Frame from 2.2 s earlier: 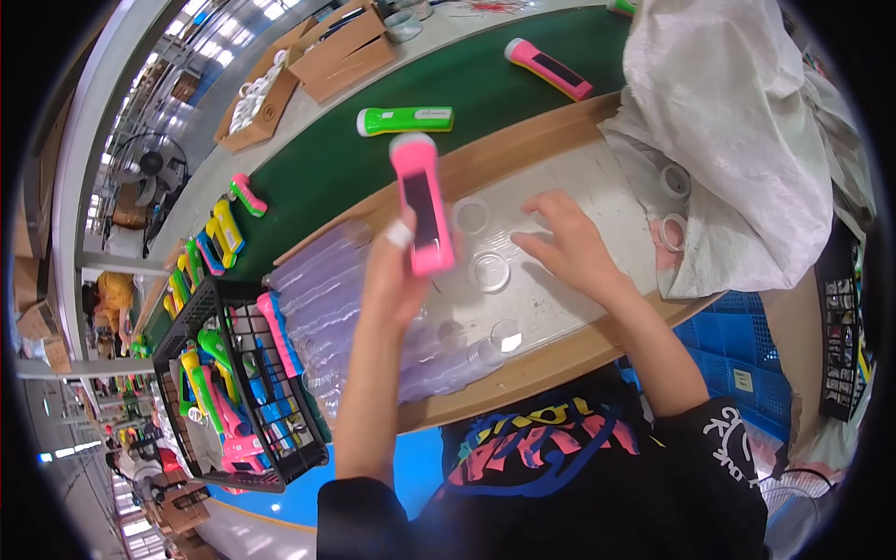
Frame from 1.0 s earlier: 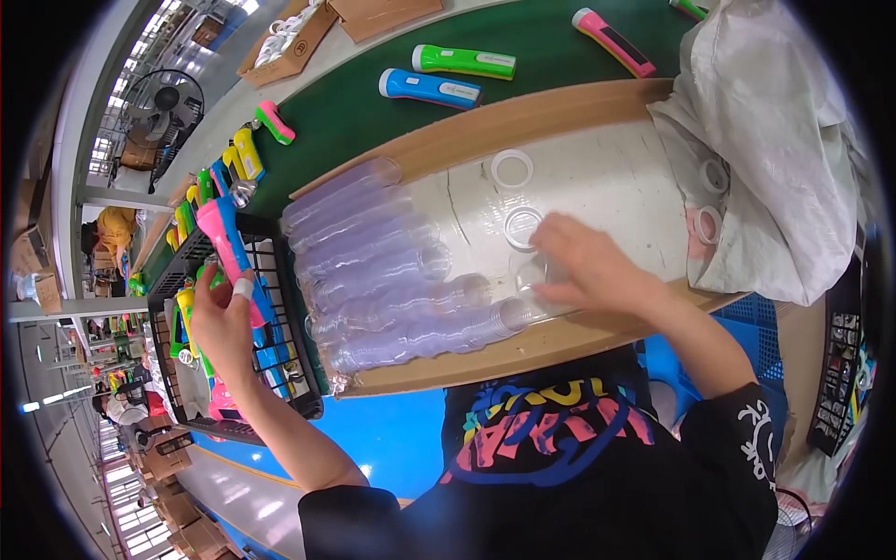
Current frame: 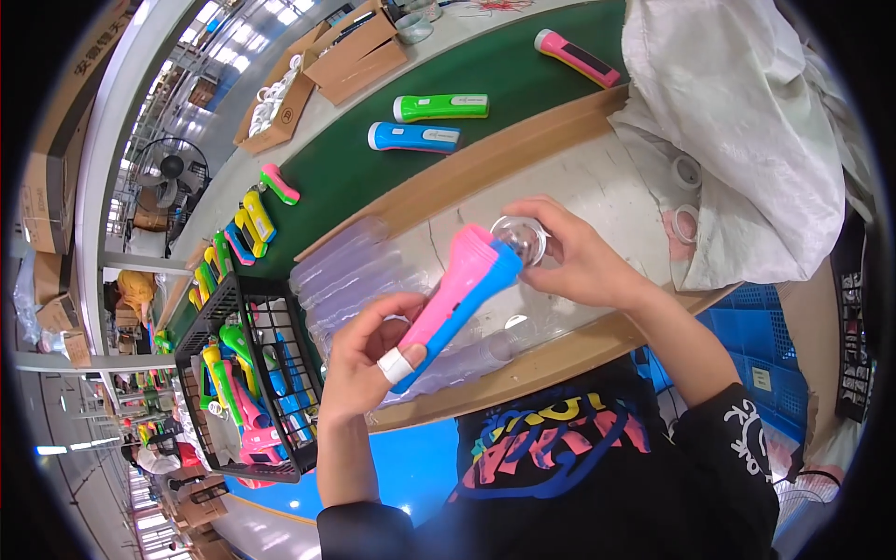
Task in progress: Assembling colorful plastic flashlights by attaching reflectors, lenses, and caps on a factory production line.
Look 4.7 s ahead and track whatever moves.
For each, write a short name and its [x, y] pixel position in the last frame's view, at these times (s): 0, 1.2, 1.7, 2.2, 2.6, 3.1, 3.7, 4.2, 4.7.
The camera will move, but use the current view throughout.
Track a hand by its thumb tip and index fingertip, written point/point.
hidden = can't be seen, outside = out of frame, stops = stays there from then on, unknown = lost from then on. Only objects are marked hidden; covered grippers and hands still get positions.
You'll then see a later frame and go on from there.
pink and blue flashlight: [456, 304] [513, 291] [519, 293] [520, 309] [542, 347] [524, 299] [353, 162] [454, 142] [454, 142]
white ring cap: [518, 241] hidden [554, 255] [521, 242] [555, 258] [538, 238] [450, 203] [386, 182] [386, 182]
white ring cap: [686, 172] [686, 172] [686, 172] [686, 172] [686, 172] [686, 172] [666, 171] [516, 220] [523, 210]
left hand: [424, 349]/[416, 296] [472, 336]/[501, 299] [494, 327]/[498, 288] [497, 329]/[522, 312] [525, 397]/[567, 342] [533, 345]/[518, 302] [370, 183]/[395, 178] [481, 281]/[493, 253] [510, 332]/[512, 321]
right hand: [530, 275]/[506, 217] [544, 227]/[516, 237] [539, 204]/[510, 230] [539, 228]/[517, 216] [576, 247]/[558, 257] [564, 216]/[548, 207] [659, 196]/[667, 188] [540, 194]/[529, 224] [550, 185]/[532, 206]

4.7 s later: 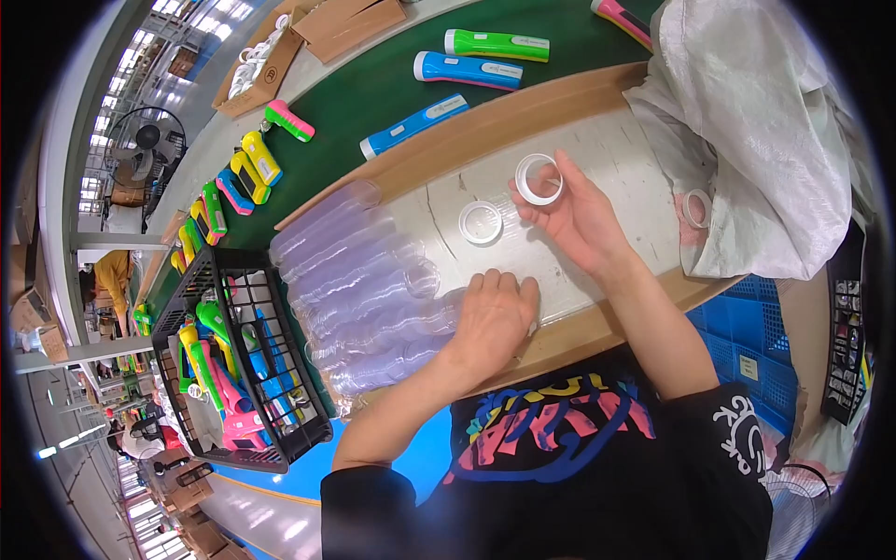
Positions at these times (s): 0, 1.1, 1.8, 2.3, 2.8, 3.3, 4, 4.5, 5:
pink and green flashlight: [288, 120] [297, 103] [291, 153] [390, 277] [414, 298] [438, 317] [429, 395] [434, 351] [464, 314]
white ring cap: [539, 179] [524, 187] [556, 171] [573, 210] [568, 219] [544, 230] [607, 249] [611, 250] [592, 239]
clear round lens: hidden [525, 207] [523, 238] [521, 244] [533, 229] [516, 237] [527, 250] [537, 261] [540, 249]
left hand: [513, 308]/[516, 297] [329, 113]/[312, 101] [204, 231]/[208, 203] [302, 397]/[282, 349] [355, 396]/[316, 332] [376, 419]/[332, 361] [354, 527]/[317, 457] [325, 436]/[314, 356] [394, 411]/[358, 346]
right hand: [566, 154]/[546, 175] [547, 170]/[519, 198] [566, 177]/[541, 216] [567, 195]/[532, 216] [573, 196]/[528, 200] [551, 203]/[521, 230] [583, 238]/[526, 249] [590, 228]/[547, 214] [573, 222]/[532, 213]

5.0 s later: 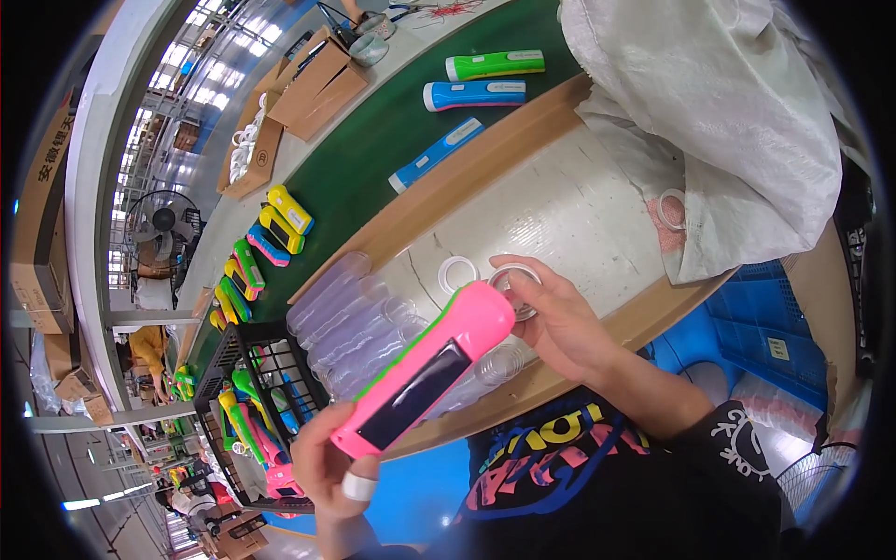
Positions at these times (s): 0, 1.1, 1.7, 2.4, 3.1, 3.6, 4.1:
pink and green flashlight: [426, 370] [483, 339] [495, 333] [546, 410] [521, 352] [543, 385] [537, 328]
white ring cap: [515, 291] [536, 278] [532, 262] [576, 297] [535, 267] [583, 293] [560, 265]
left hand: [376, 451]/[344, 402] [454, 395]/[456, 341] [448, 377]/[483, 335] [513, 472]/[592, 405] [518, 398]/[559, 363] [564, 436]/[578, 402] [558, 368]/[530, 333]
right hand: [526, 265]/[491, 263] [520, 262]/[491, 269] [562, 280]/[505, 239] [600, 318]/[570, 304] [552, 242]/[510, 245] [585, 301]/[561, 295] [559, 271]/[550, 253]

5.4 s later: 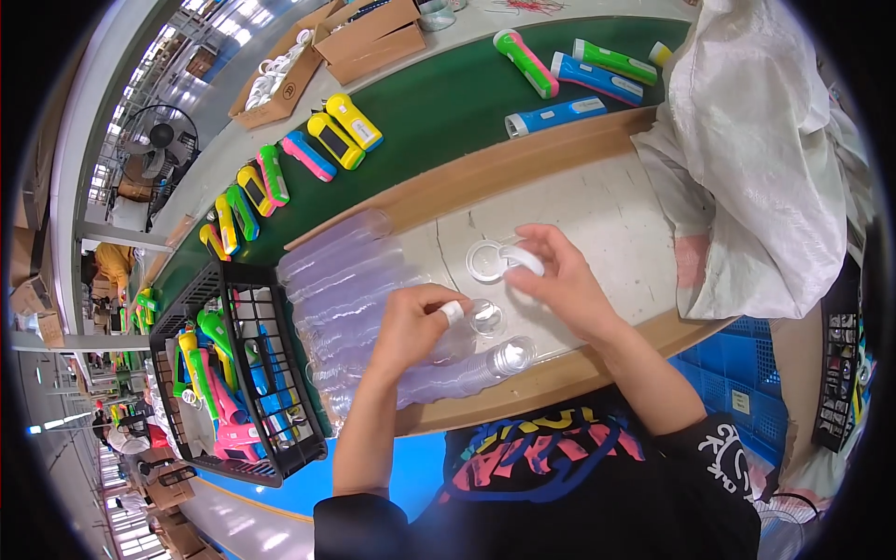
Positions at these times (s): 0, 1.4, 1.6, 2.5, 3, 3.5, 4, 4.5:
yellow and blue flashlight: [354, 122] [365, 103] [394, 146] [408, 328] [481, 391] [593, 396] [600, 329] [650, 316]
white ring cap: [521, 262] [546, 241] [549, 234] [529, 270] [597, 344] [629, 341] [596, 296] [615, 258]
clear round lens: [484, 316] [536, 252] [537, 241] hidden hidden hidden hidden hidden
left hand: [457, 306]/[463, 300] [340, 122]/[336, 118] [306, 187]/[312, 175] [337, 401]/[320, 361] [382, 440]/[400, 357] [465, 424]/[484, 367] [455, 366]/[500, 337] [517, 357]/[497, 299]
right hand: [518, 259]/[511, 241] [523, 282]/[542, 216] [520, 268]/[556, 198] [513, 304]/[524, 237] [561, 372]/[566, 284] [561, 383]/[546, 313] [571, 253]/[533, 265] [613, 215]/[564, 221]

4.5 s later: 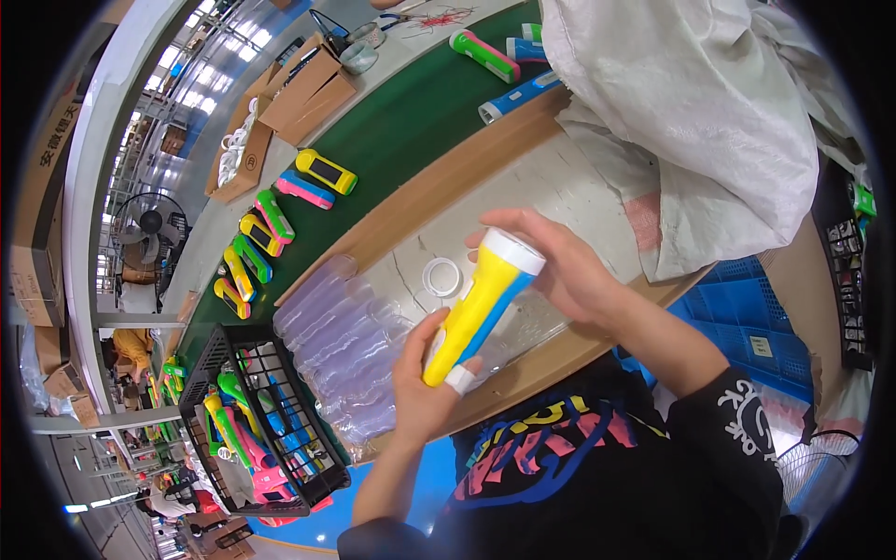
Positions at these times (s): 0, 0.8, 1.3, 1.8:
yellow and blue flashlight: [479, 308] [514, 322] [490, 342] [497, 359]
white ring cap: [514, 252] [530, 273] [491, 270] [486, 290]
left hand: [477, 360]/[445, 312] [523, 360]/[502, 340] [467, 379]/[519, 359] [506, 388]/[517, 349]
right hand: [524, 208]/[484, 227] [514, 275]/[522, 264] [528, 253]/[486, 250] [501, 275]/[471, 257]

